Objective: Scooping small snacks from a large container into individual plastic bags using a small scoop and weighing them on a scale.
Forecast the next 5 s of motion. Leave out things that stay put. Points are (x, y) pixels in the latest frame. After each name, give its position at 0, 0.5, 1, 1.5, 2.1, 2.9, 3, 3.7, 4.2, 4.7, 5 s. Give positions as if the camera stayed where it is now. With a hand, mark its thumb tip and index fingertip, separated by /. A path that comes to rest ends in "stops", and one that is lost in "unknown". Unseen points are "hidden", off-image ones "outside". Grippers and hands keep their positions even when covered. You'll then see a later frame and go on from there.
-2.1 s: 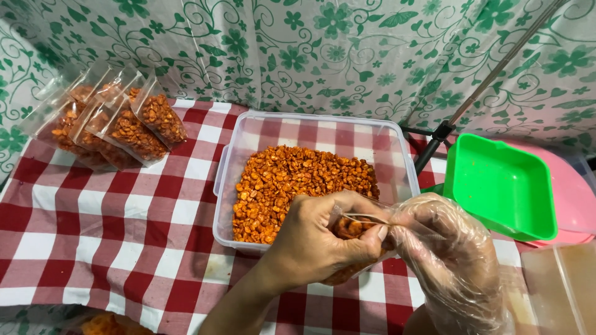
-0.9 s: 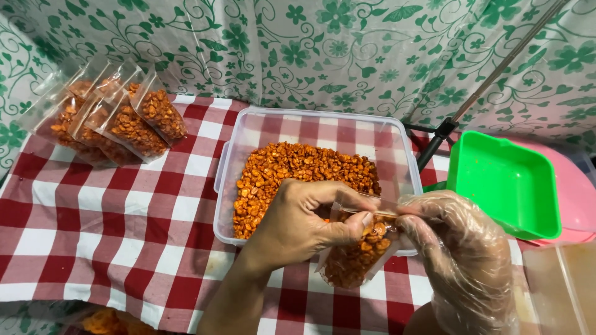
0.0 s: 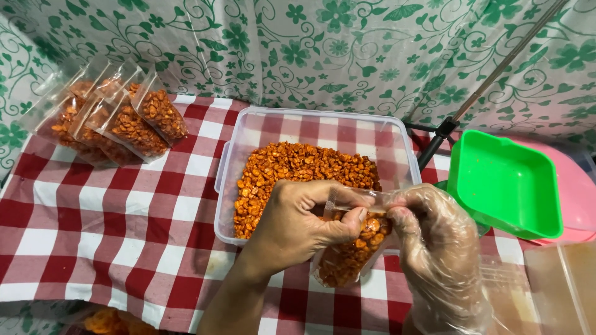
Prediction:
clear zip bag filled with snacks: (353, 240) (351, 253) (346, 257) (335, 248) (341, 247) (331, 243) (331, 247) (338, 251) (343, 253) (352, 259) (364, 261)
left hand: (364, 215)/(369, 204) (366, 231)/(371, 216) (362, 227)/(367, 218) (346, 220)/(349, 212) (352, 222)/(352, 212) (342, 216)/(345, 208) (346, 222)/(347, 213) (350, 229)/(353, 220) (363, 225)/(368, 213) (343, 245)/(347, 238) (358, 243)/(365, 238)
right hand: (398, 206)/(390, 210) (388, 231)/(392, 231) (390, 229)/(387, 230) (370, 214)/(369, 214) (382, 220)/(385, 219) (372, 211)/(365, 214) (374, 215)/(372, 219) (375, 229)/(375, 228) (372, 216)/(369, 219) (371, 235)/(370, 233) (385, 235)/(385, 232)

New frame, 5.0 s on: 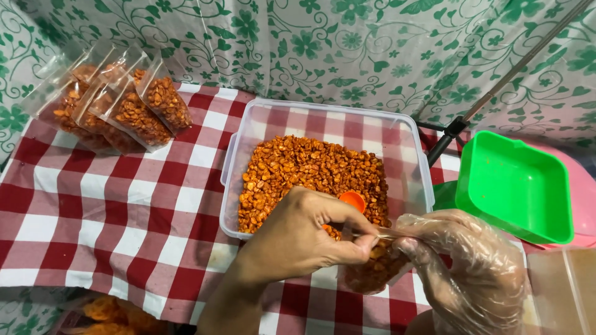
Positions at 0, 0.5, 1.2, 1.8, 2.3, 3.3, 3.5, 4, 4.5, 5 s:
clear zip bag filled with snacks: (376, 261) (386, 253) (381, 249) (389, 244) (387, 245) (382, 249) (386, 249) (380, 254) (348, 294) (102, 266)
left hand: (370, 243)/(378, 238) (377, 233)/(380, 225) (361, 228)/(368, 222) (365, 219)/(367, 216) (369, 219)/(371, 217) (375, 226)/(384, 214) (377, 228)/(383, 218) (371, 237)/(377, 223) (341, 327)/(332, 224) (172, 270)/(144, 245)
right hand: (399, 235)/(399, 232) (415, 228)/(418, 234) (412, 217)/(417, 228) (423, 212)/(430, 217) (421, 213)/(428, 220) (416, 217)/(423, 227) (419, 219)/(427, 225) (417, 234)/(443, 202) (392, 242)/(391, 253) (198, 281)/(216, 198)

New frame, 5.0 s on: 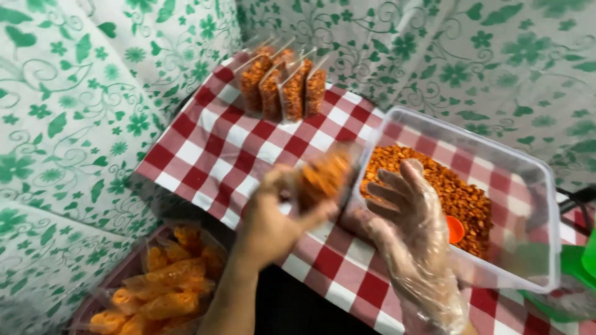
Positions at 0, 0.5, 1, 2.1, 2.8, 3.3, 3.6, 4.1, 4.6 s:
clear zip bag filled with snacks: (324, 179) (192, 79) (227, 71) (237, 66) (237, 66) (237, 66) hidden hidden hidden
left hand: (331, 209)/(306, 185) (214, 93)/(202, 99) (237, 90)/(230, 92) (340, 192)/(339, 151) outside (440, 330)/(422, 316) (440, 319)/(446, 302) outside outside
right hand: (365, 221)/(405, 164) (261, 202)/(285, 152) (285, 224)/(302, 177) (318, 220)/(366, 184) outside (497, 321)/(499, 315) outside outside outside

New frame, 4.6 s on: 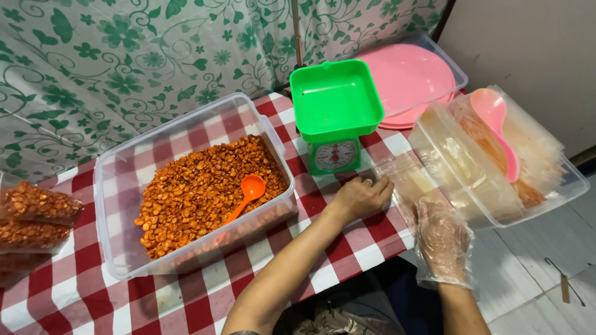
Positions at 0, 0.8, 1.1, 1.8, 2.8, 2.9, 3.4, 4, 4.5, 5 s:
empty clear zip bag: (412, 188) (460, 170) (380, 199) (348, 243) (325, 264) (321, 266) (314, 269) (321, 252) (326, 253) (319, 252)
left hand: (381, 190)/(391, 183) (407, 206)/(384, 167) (348, 284)/(348, 160) (358, 278)/(338, 203) (370, 268)/(335, 238) (345, 257)/(343, 244) (369, 284)/(367, 266) (262, 253)/(245, 222) (262, 247)/(256, 243) (256, 242)/(257, 246)
right hand: (415, 200)/(422, 213) (488, 206)/(478, 201) (398, 221)/(391, 223) (369, 258)/(358, 239) (350, 292)/(350, 293) (353, 289)/(344, 281) (361, 269)/(343, 251) (346, 288)/(342, 248) (348, 281)/(346, 244) (346, 280)/(342, 237)

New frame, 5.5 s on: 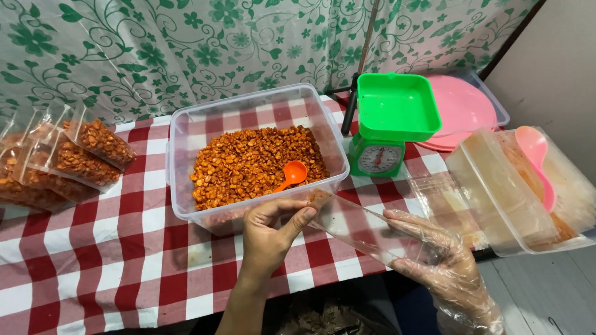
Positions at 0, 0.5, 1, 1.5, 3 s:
empty clear zip bag: (365, 229) (367, 238) (325, 229) (230, 149) (212, 147)
left hand: (314, 214)/(310, 205) (310, 229)/(307, 225) (261, 235)/(256, 238) (264, 175)/(209, 127) (243, 152)/(188, 117)
right hand: (390, 265)/(391, 220) (398, 272)/(396, 221) (361, 260)/(360, 215) (228, 162)/(228, 134) (259, 171)/(269, 169)

